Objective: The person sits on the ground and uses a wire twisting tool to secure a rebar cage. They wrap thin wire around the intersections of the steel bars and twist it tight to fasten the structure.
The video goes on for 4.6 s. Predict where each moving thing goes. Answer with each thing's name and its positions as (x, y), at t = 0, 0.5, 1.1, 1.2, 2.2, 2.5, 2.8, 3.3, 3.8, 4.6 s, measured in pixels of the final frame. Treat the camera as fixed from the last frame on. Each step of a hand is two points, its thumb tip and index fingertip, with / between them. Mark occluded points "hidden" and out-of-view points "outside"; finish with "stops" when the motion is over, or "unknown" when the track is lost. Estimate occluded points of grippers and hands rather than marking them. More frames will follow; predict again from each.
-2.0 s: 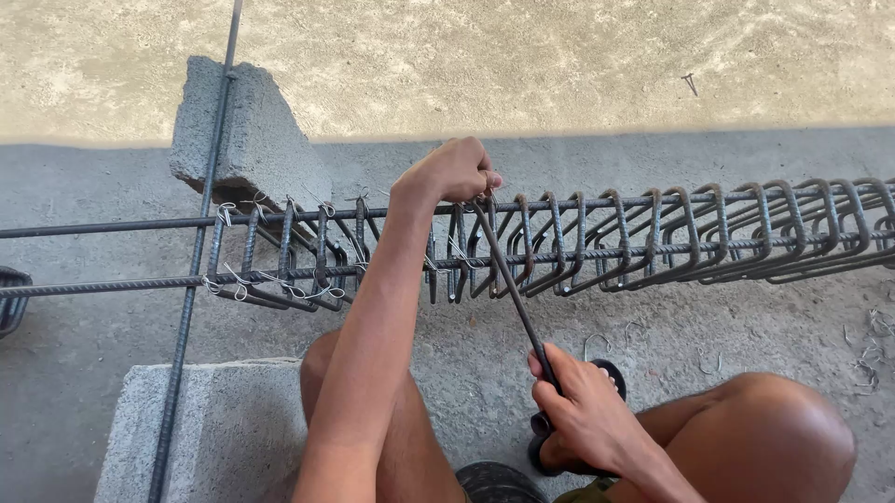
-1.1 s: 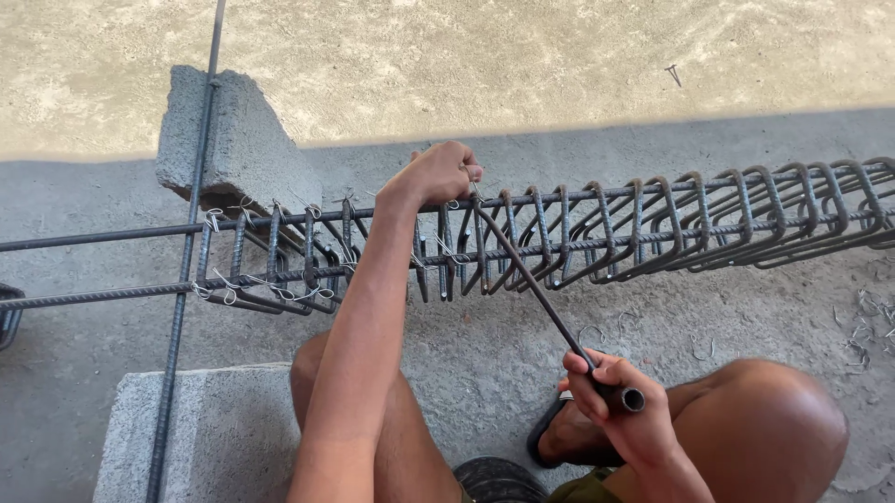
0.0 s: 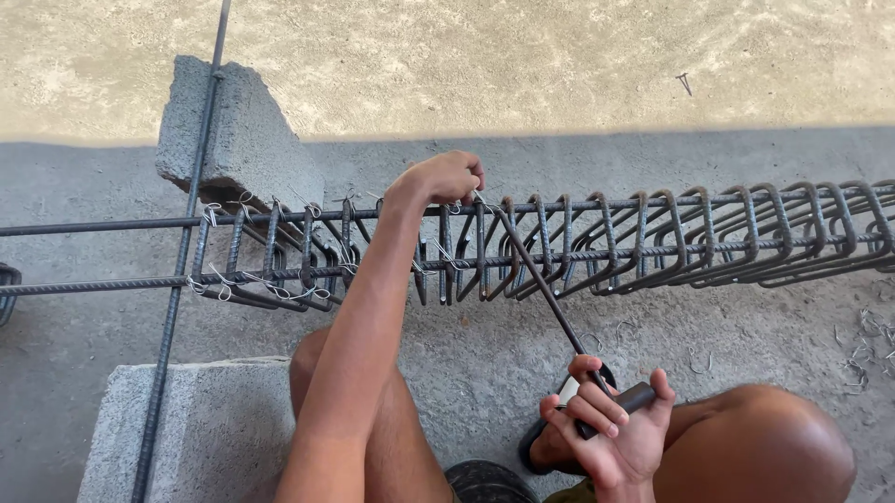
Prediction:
T-handled metal wire twisting hook: (552, 300) (538, 329) (537, 319) (538, 319) (533, 321) (529, 322) (527, 314) (546, 284) (543, 277) (524, 258)
thin silver tie wire: (480, 198) (483, 211) (493, 209) (494, 211) (491, 214) (492, 212) (488, 211) (480, 211) stops
left hand: (463, 190)/(482, 190) (479, 194)/(473, 185) (460, 201)/(468, 200) (458, 201)/(470, 191) (494, 278)/(462, 201) (499, 281)/(465, 194) (504, 253)/(465, 203) (485, 200)/(478, 197) (478, 189)/(468, 191) (461, 226)/(451, 215)
right hand: (658, 368)/(606, 363) (614, 421)/(548, 378) (555, 392)/(550, 381) (556, 390)/(553, 380) (548, 385)/(535, 388) (541, 381)/(529, 390) (537, 380)/(546, 368) (558, 332)/(546, 332) (558, 322)/(539, 318) (543, 294)/(532, 272)

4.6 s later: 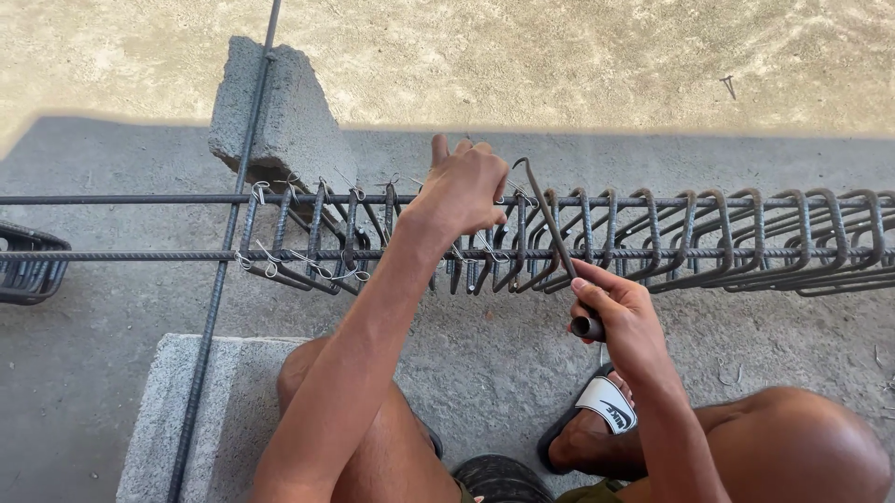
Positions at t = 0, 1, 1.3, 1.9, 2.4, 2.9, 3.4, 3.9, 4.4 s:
T-handled metal wire twisting hook: (562, 249) (509, 283) (541, 274) (538, 272) (527, 273) (548, 259) (524, 276) (510, 278) (508, 280)
left hand: (497, 215)/(488, 204) (493, 179)/(475, 185) (495, 179)/(476, 186) (495, 182)/(480, 186) (494, 182)/(480, 186) (483, 182)/(474, 191) stops
right hand: (581, 285)/(569, 263) (509, 343)/(517, 308) (532, 335)/(542, 302) (535, 330)/(540, 297) (518, 329)/(527, 300) (552, 308)/(548, 282) (523, 343)/(531, 303) (511, 342)/(520, 306) (509, 344)/(515, 308)

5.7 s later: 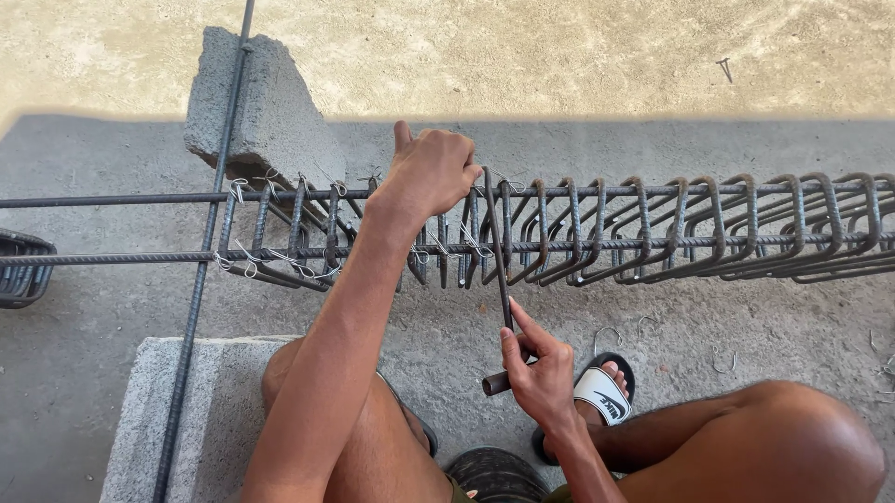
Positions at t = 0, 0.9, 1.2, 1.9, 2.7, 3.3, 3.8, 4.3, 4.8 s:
T-handled metal wire twisting hook: (501, 272) (522, 268) (521, 268) (543, 261) (667, 208) (664, 195) (657, 199) (615, 224) (602, 238)
left hand: (477, 169)/(461, 173) (475, 170)/(460, 174) (478, 175)/(462, 175) (478, 170)/(462, 173) (599, 399)/(578, 379) (600, 373)/(599, 358) (600, 364)/(595, 358) (590, 357)/(589, 355) (583, 348)/(582, 351)
right hand: (503, 338)/(510, 302) (518, 335)/(530, 298) (516, 331)/(526, 295) (536, 324)/(545, 289) (682, 260)/(687, 223) (683, 261)/(690, 221) (681, 263)/(683, 223) (650, 286)/(645, 242) (635, 299)/(629, 250)

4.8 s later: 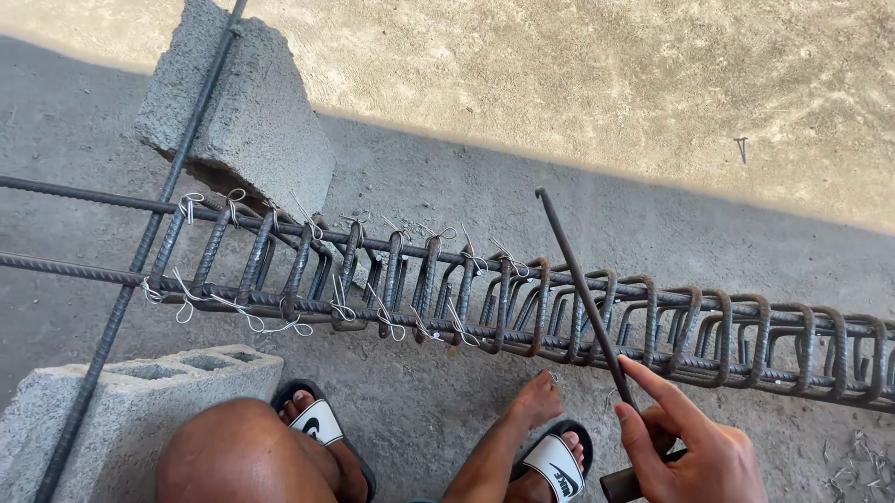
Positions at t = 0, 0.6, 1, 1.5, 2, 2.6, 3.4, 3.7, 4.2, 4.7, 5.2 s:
T-handled metal wire twisting hook: (603, 337) (594, 316) (550, 343) (511, 337) (529, 334) (673, 322) (626, 299) (644, 318) stops
thin silver tie wire: (551, 377) (507, 422) (435, 497) (471, 231) (428, 205) (447, 199) (530, 211) (555, 227) (582, 281) (601, 273) (587, 311)
left hand: (548, 404)/(547, 406) (526, 440)/(525, 440) outside/(410, 498) (456, 242)/(452, 233) (424, 221)/(421, 212) (481, 196)/(464, 212) (572, 210)/(553, 224) (564, 218)/(556, 235) (586, 282)/(574, 296) (592, 257)/(555, 300) (591, 288)/(537, 316)
right hand: (627, 423)/(631, 361) (568, 391)/(587, 354) (512, 406)/(531, 376) (477, 392)/(496, 365) (492, 389)/(513, 361) (670, 374)/(685, 332) (618, 355)/(633, 316) (647, 305)/(653, 290) (590, 289)/(567, 328) (635, 283)/(603, 314) (598, 309)/(616, 370)

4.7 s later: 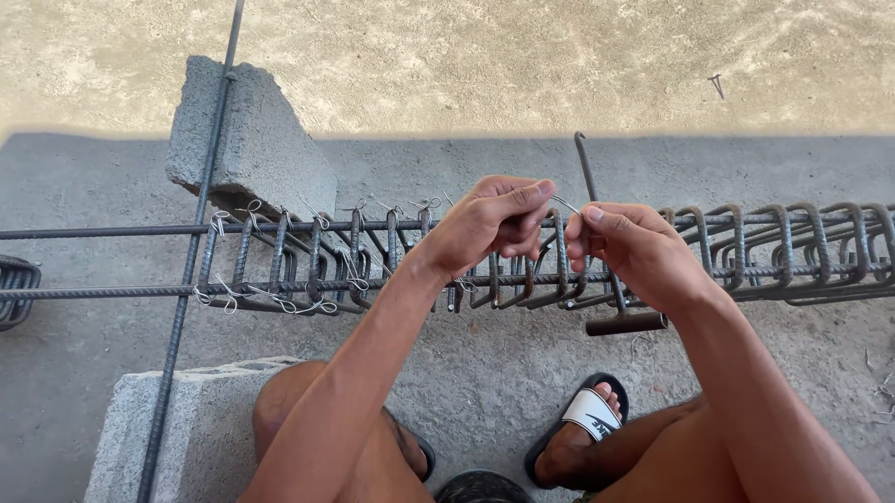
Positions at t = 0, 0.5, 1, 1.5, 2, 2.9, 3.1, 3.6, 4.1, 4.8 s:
thin silver tie wire: (561, 201) (558, 234) (544, 244) (556, 240) (552, 240) (546, 273) (545, 273) (547, 276) (544, 282) (539, 288)
left hand: (546, 186)/(527, 228) (552, 211)/(514, 243) (565, 226)/(527, 264) (564, 215)/(542, 266) (546, 227)/(517, 274) (538, 257)/(506, 301) (540, 260)/(502, 297) (536, 275)/(494, 294) (531, 276)/(495, 298) (507, 292)/(489, 312)
right hand: (594, 206)/(575, 239) (569, 234)/(596, 282) (546, 243)/(548, 286) (559, 227)/(568, 270) (573, 242)/(562, 279) (570, 277)/(587, 316) (568, 268)/(578, 322) (558, 276)/(589, 316) (548, 284)/(593, 323) (547, 287)/(595, 326)

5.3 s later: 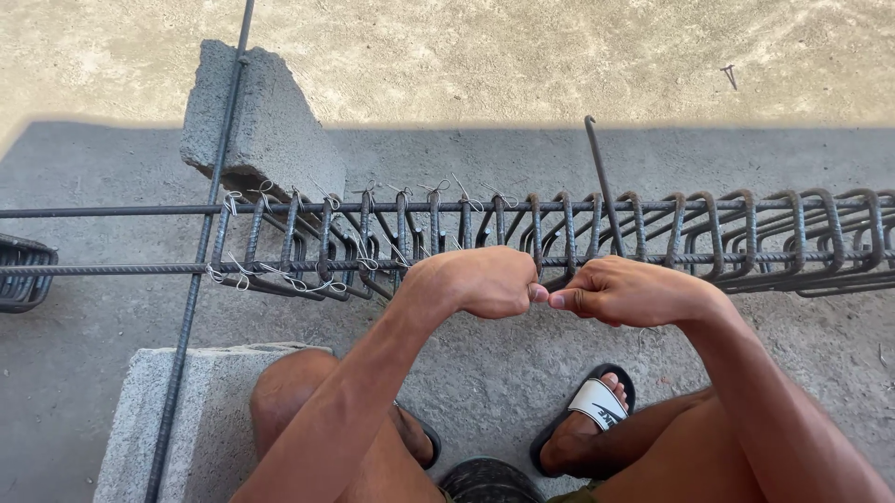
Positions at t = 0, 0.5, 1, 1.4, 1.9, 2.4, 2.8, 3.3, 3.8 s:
thin silver tie wire: (547, 298) (543, 285) (556, 261) (559, 247) (563, 240) (566, 242) (561, 253) (557, 236) (552, 244)
left hand: (537, 292)/(511, 318) (536, 274)/(514, 301) (541, 255)/(530, 301) (557, 233)/(517, 266) (556, 222)/(516, 266) (561, 229)/(516, 260) (551, 238)/(509, 274) (554, 223)/(503, 266) (558, 228)/(508, 275)
right hand: (554, 296)/(614, 314) (552, 279)/(606, 310) (574, 267)/(585, 301) (582, 250)/(592, 285) (589, 239)/(596, 274) (581, 242)/(594, 269) (576, 252)/(600, 262) (568, 236)/(581, 257) (564, 242)/(585, 270)

